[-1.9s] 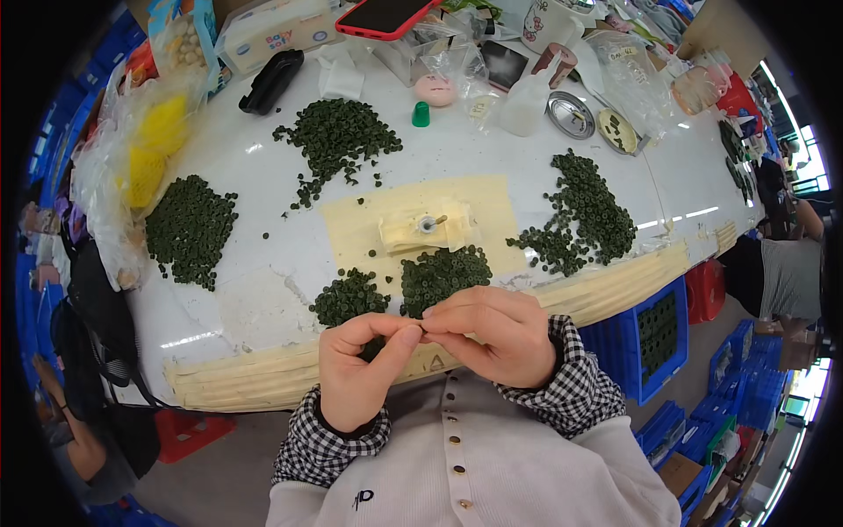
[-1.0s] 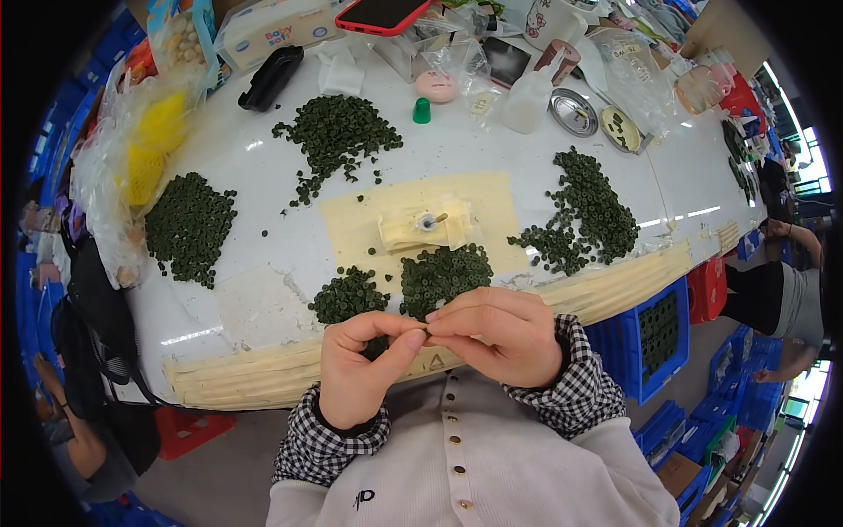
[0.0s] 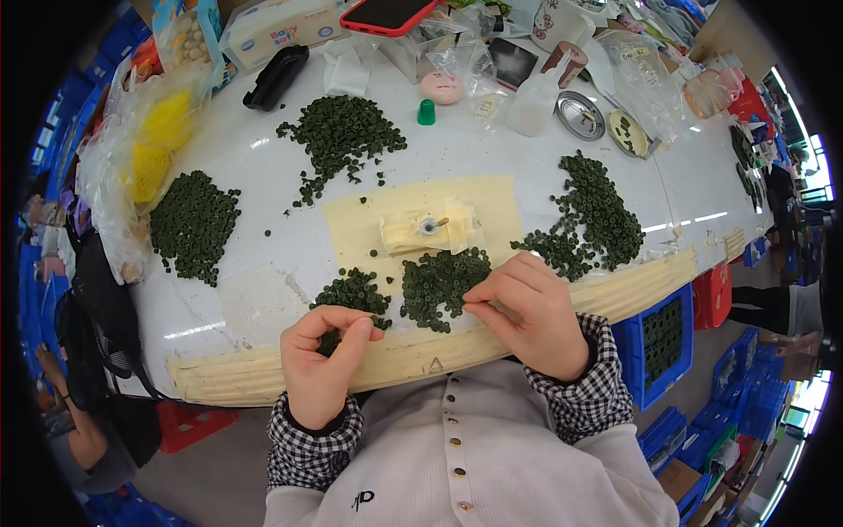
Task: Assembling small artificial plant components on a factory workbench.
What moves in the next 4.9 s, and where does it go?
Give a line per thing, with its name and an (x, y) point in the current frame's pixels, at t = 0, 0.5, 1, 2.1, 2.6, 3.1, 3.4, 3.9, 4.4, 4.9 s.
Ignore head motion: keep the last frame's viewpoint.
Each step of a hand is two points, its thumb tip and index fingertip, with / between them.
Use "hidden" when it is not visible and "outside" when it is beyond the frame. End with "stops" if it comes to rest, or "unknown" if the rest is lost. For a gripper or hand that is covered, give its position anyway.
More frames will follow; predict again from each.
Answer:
handful of small dark green plant pieces: (328, 343) (315, 339) (350, 360) hidden (386, 337) (385, 341) (391, 347) (389, 352) (388, 355) (312, 342)
small dark green plant disc: hidden hidden hidden (468, 308) (444, 325) (433, 329) (438, 341) (442, 339) (442, 342) hidden
left hand: (361, 321)/(365, 321) (305, 308)/(322, 292) (341, 310)/(372, 310) (400, 324)/(417, 311) (410, 329)/(425, 313) (417, 329)/(434, 321) (425, 335)/(440, 329) (432, 341)/(441, 340) (433, 344)/(436, 339) (346, 322)/(348, 323)
right hand: (481, 304)/(483, 296) (465, 296)/(468, 287) (480, 298)/(473, 288) (483, 306)/(468, 298) (459, 329)/(460, 317) (449, 333)/(450, 319) (453, 347)/(453, 332) (452, 342)/(456, 329) (457, 341)/(452, 330) (484, 305)/(488, 296)

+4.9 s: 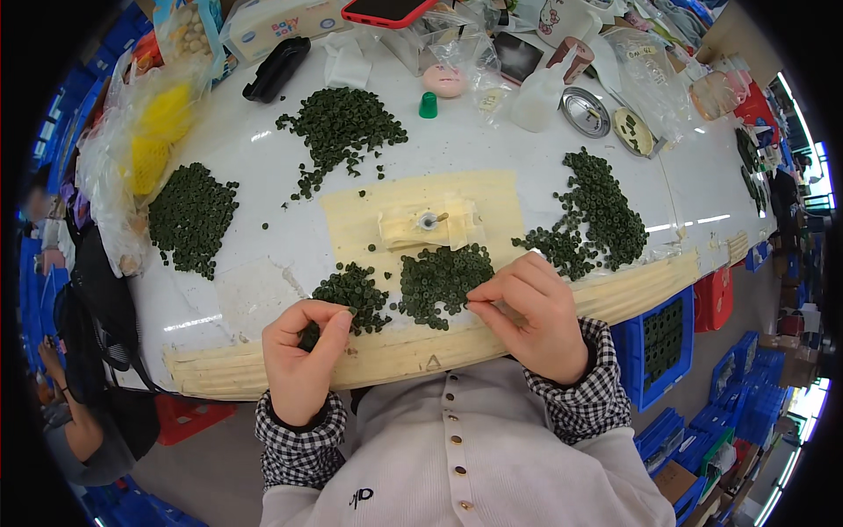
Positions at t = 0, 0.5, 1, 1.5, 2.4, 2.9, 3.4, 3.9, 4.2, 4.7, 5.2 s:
handful of small dark green plant pieces: (308, 337) (315, 340) (361, 358) (372, 361) (391, 354) (390, 335) (384, 334) (389, 337) (386, 339) stops
left hand: (343, 318)/(345, 319) (304, 300)/(325, 287) (357, 313)/(385, 303) (372, 311)/(403, 315) (397, 320)/(428, 315) (411, 338)/(421, 313) (405, 332)/(418, 312) (416, 340)/(423, 318) (420, 343)/(424, 320) stops
right hand: (483, 303)/(488, 293) (462, 300)/(464, 289) (476, 303)/(468, 290) (474, 301)/(465, 288) (474, 319)/(463, 308) (471, 318)/(466, 307) (467, 321)/(460, 306) (465, 326)/(453, 312) (465, 323)/(453, 305) (458, 327)/(454, 316) (455, 328)/(453, 314)

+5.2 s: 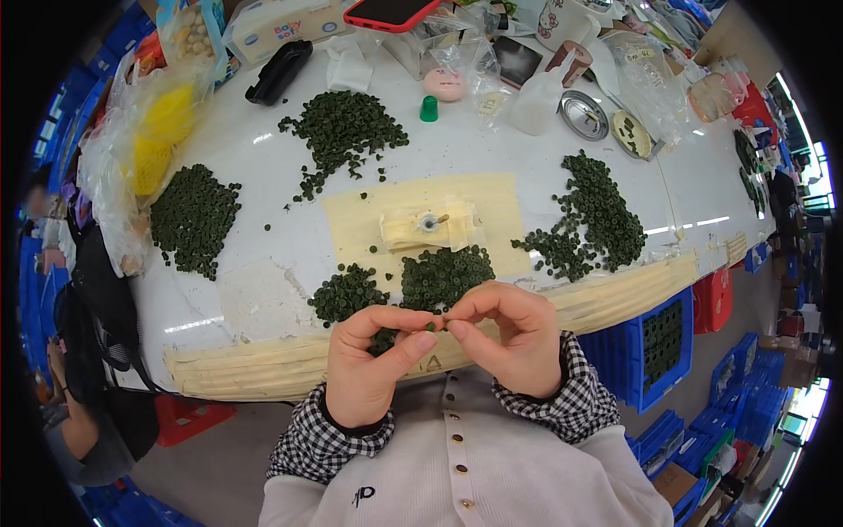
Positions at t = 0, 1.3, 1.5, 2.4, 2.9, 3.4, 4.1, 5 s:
handful of small dark green plant pieces: (382, 341) (393, 351) (391, 352) (326, 340) (310, 343) (340, 348) (366, 365) (364, 338)
small dark green plant disc: (444, 323) (447, 343) (445, 341) hidden hidden hidden hidden hidden
left hand: (426, 343)/(419, 320) (440, 353)/(442, 343) (436, 344)/(442, 335) (362, 323)/(367, 316) (298, 307)/(318, 281) (327, 306)/(360, 301) (373, 310)/(400, 306) (386, 331)/(401, 308)
right hand: (456, 328)/(453, 315) (460, 346)/(462, 334) (459, 343)/(461, 332) (484, 302)/(485, 292) (454, 302)/(458, 293) (458, 299)/(463, 288) (472, 296)/(467, 284) (468, 300)/(463, 285)

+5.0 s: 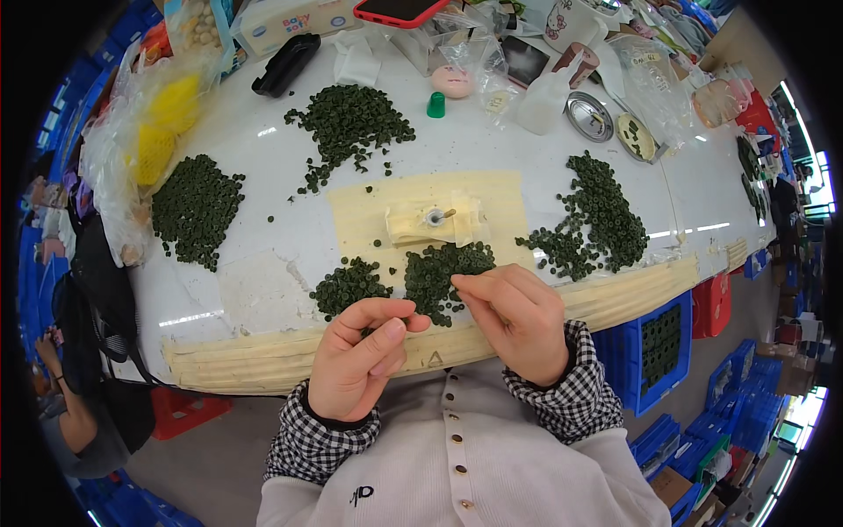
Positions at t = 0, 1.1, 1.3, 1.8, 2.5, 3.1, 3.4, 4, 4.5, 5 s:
handful of small dark green plant pieces: (367, 332) (385, 330) (383, 334) (378, 334) (382, 338) (390, 341) (392, 346) (388, 354) (295, 329) (313, 333)
small dark green plant disc: hidden (445, 316) (436, 315) (433, 322) (437, 325) (441, 337) (443, 342) (439, 344) hidden hidden
left hand: (389, 326)/(405, 302) (410, 328)/(419, 312) (416, 332)/(423, 313) (408, 326)/(415, 308) (429, 337)/(429, 319) (429, 343)/(432, 328) (433, 347)/(443, 338) (431, 345)/(438, 333) (328, 309)/(335, 302) (301, 294)/(320, 285)
right hand: (471, 296)/(467, 281) (463, 319)/(455, 301) (458, 323)/(451, 308) (448, 325)/(453, 311) (451, 330)/(450, 318) (453, 344)/(453, 328) (455, 340)/(455, 330) (453, 343)/(451, 331) (469, 312)/(473, 302) (456, 312)/(461, 298)

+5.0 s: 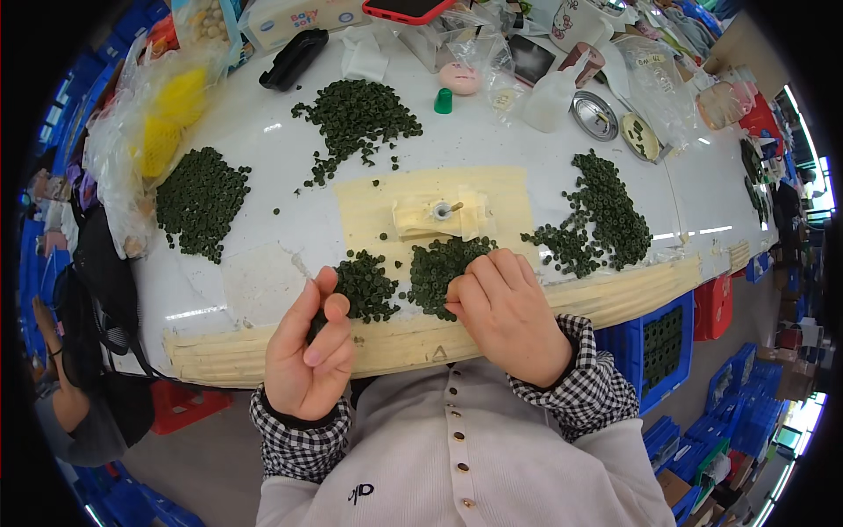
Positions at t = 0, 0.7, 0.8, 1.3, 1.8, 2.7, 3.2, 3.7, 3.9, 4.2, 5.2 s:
handful of small dark green plant pieces: (317, 325) (396, 355) (399, 354) (404, 355) (398, 325) hidden hidden (406, 339) (400, 341) (395, 344) (342, 329)
small dark green plant disc: hidden hidden hidden (463, 313) (449, 313) (447, 317) (440, 310) (456, 343) (454, 338) (452, 333) (395, 306)
left hand: (305, 287)/(325, 277) (388, 309)/(426, 323) (398, 306)/(441, 310) (412, 323)/(442, 306) (418, 323)/(437, 304) (425, 317)/(445, 305) (424, 308)/(441, 296) (442, 344)/(446, 339) (442, 340)/(449, 336) (439, 338)/(447, 331) (387, 315)/(388, 308)
right hand: (460, 307)/(465, 293) (480, 305)/(471, 290) (478, 308)/(472, 294) (473, 319)/(476, 307) (465, 326)/(467, 314) (463, 323)/(463, 312) (453, 321)/(457, 310) (465, 349)/(465, 333) (463, 343)/(466, 327) (464, 341)/(467, 323) (489, 301)/(489, 288)

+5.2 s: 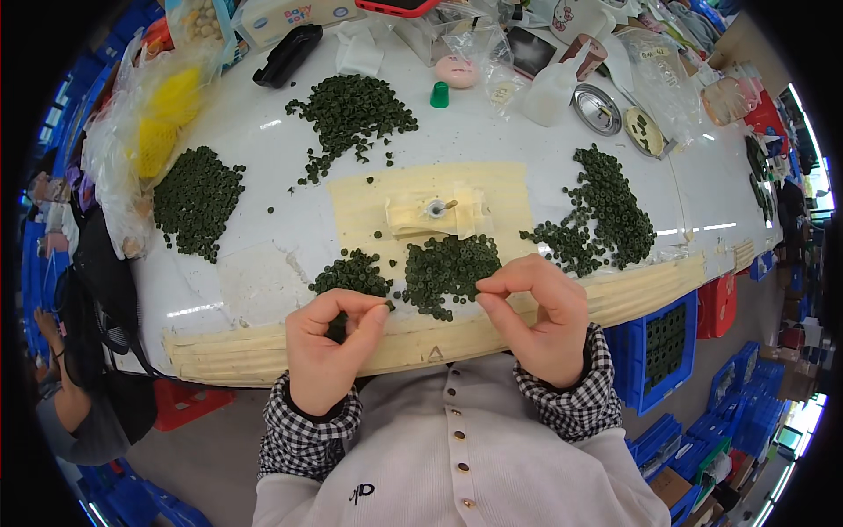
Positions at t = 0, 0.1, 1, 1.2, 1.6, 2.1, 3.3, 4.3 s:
handful of small dark green plant pieces: (336, 329) (315, 321) (357, 350) (385, 352) (388, 339) (393, 322) hidden (402, 327)
small dark green plant disc: hidden hidden hidden hidden hidden (458, 293) (452, 296) (456, 320)
left hand: (382, 315)/(383, 308) (358, 304)/(359, 301) (354, 299)/(385, 299) (394, 309)/(425, 297) (406, 316)/(423, 308) (416, 320)/(430, 297) (433, 298)/(454, 293) (440, 318)/(461, 316)
right hand: (486, 301)/(486, 288) (490, 299)/(493, 290) (480, 308)/(467, 283) (482, 307)/(467, 285) (482, 301)/(470, 285) (472, 307)/(466, 290) (471, 301)/(471, 285) (462, 332)/(467, 315)

